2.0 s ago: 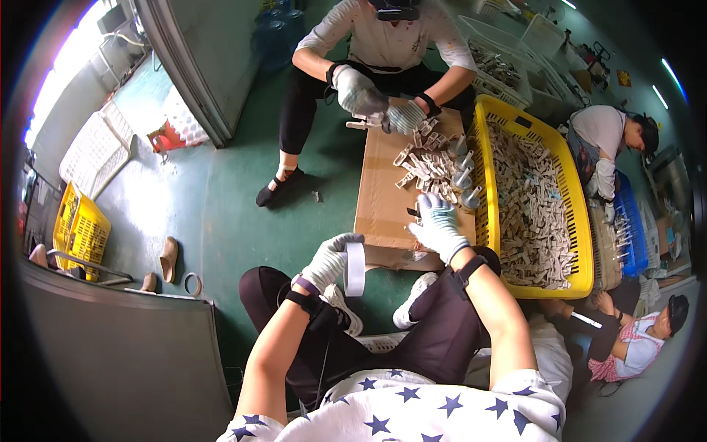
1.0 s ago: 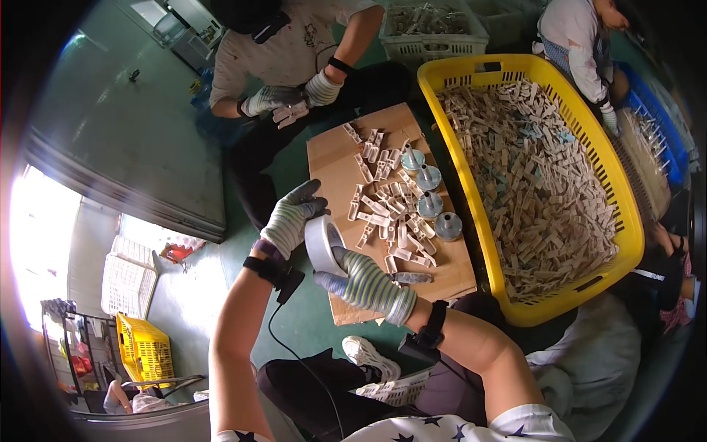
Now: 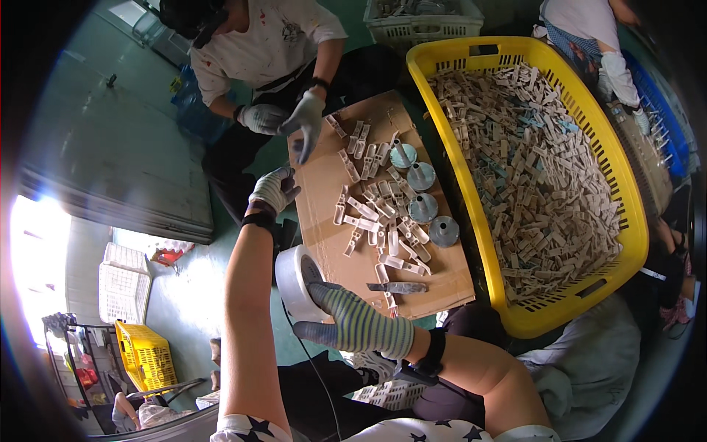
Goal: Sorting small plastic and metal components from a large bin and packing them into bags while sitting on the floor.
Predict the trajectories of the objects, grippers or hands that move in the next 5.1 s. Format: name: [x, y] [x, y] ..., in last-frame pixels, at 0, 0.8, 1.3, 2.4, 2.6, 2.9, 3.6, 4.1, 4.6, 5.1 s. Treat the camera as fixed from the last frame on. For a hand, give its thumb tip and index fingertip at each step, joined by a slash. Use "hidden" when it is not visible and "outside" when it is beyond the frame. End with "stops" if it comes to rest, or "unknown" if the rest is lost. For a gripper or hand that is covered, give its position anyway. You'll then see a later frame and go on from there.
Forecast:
white tape roll: [299, 283] [336, 372] [356, 371] [357, 361] [362, 354] [360, 355] [357, 363] [350, 369] stops
left hand: [287, 172]/[287, 170] [309, 321]/[296, 301] [349, 350]/[352, 334] [355, 334]/[366, 328] [355, 334]/[363, 329] [353, 333]/[360, 331] [354, 343]/[361, 341] [347, 355]/[351, 345] [349, 353]/[355, 348] [352, 358]/[357, 348]
right hand: [302, 332]/[294, 290] [329, 384]/[332, 385] [346, 364]/[343, 366] [354, 362]/[354, 357] [406, 344]/[405, 323] [593, 302]/[583, 287] outside [506, 166]/[531, 150] [489, 186]/[511, 153] [491, 180]/[502, 165]

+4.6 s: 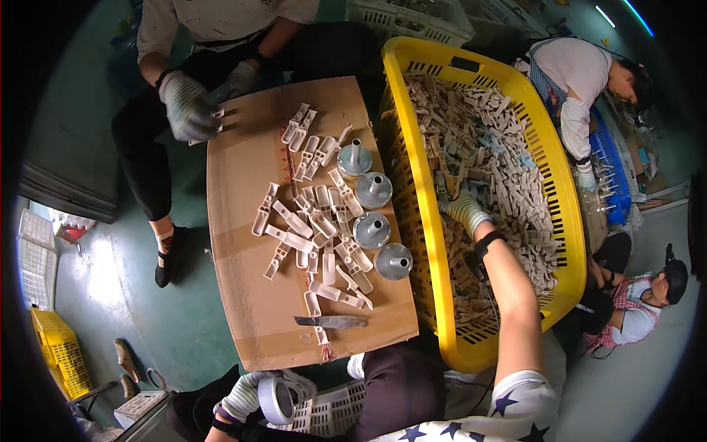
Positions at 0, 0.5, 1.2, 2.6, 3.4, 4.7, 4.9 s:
handful of beige and blue clips: hidden [452, 187] [467, 118] [298, 139] stops
handful of beige and blue clips: hidden hidden hidden hidden [438, 178] [329, 104] [322, 132]
left hand: [272, 381]/[278, 375] [276, 386]/[281, 375] [279, 373]/[278, 372] [283, 381]/[285, 369] [280, 390]/[280, 376] [285, 383]/[285, 372] [292, 386]/[293, 372]
right hand: [435, 206]/[464, 176] [439, 201]/[452, 186] [460, 98]/[461, 95] [474, 189]/[473, 200] [421, 189]/[428, 179] [303, 136]/[304, 94] [303, 155]/[307, 119]

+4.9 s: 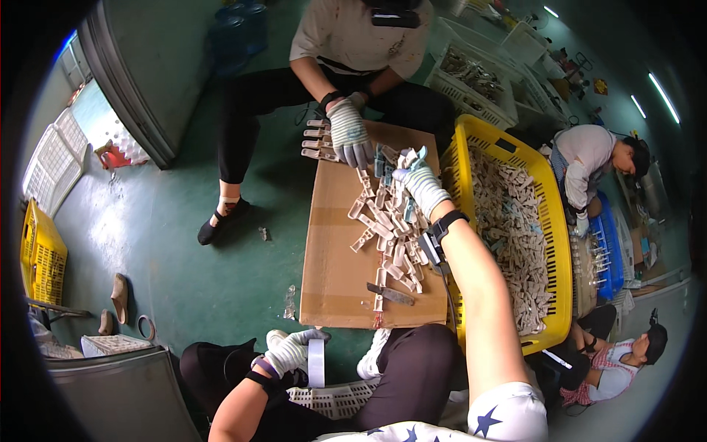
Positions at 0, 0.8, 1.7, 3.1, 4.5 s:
white tape roll: [316, 362] [318, 355] [296, 348] [289, 335] [255, 319]
handful of beige and blue clips: [408, 164] [403, 198] stops
left hand: [324, 354]/[328, 341] [323, 340]/[326, 335] [302, 326]/[305, 327] [299, 331]/[299, 330] [261, 295]/[271, 296]
right hand: [392, 174]/[399, 152] [417, 205]/[429, 177] [456, 427]/[447, 426] [401, 434]/[400, 435] [404, 417]/[409, 413]

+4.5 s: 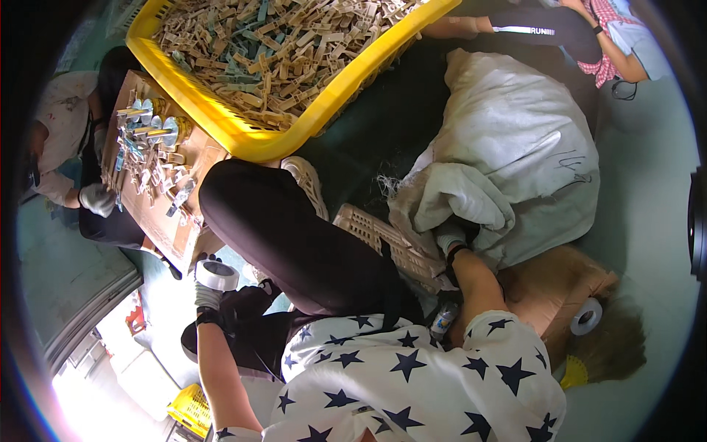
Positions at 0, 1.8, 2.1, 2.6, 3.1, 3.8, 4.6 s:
white tape roll: [217, 275] [239, 254] [241, 254] [241, 255] [237, 258] [231, 268] [230, 263]
round metal part with stem: hidden [214, 137] [197, 152] [196, 127] [138, 113] [151, 76] [153, 82]
round metal part with stem: hidden [200, 161] [186, 175] [180, 146] [179, 135] [179, 135] [171, 150]
round metal part with stem: hidden [191, 131] [187, 169] [186, 177] stops
left hand: [199, 261]/[208, 251] [222, 240]/[224, 236] [226, 240]/[225, 235] [225, 240]/[225, 235] [220, 242]/[220, 238] [218, 250]/[218, 248] [213, 246]/[216, 242]
right hand: [432, 216]/[438, 206] [185, 142]/[195, 141] [169, 158]/[179, 155] [167, 134]/[171, 129] [109, 110]/[128, 106] [148, 70]/[145, 64] [185, 139]/[176, 130]

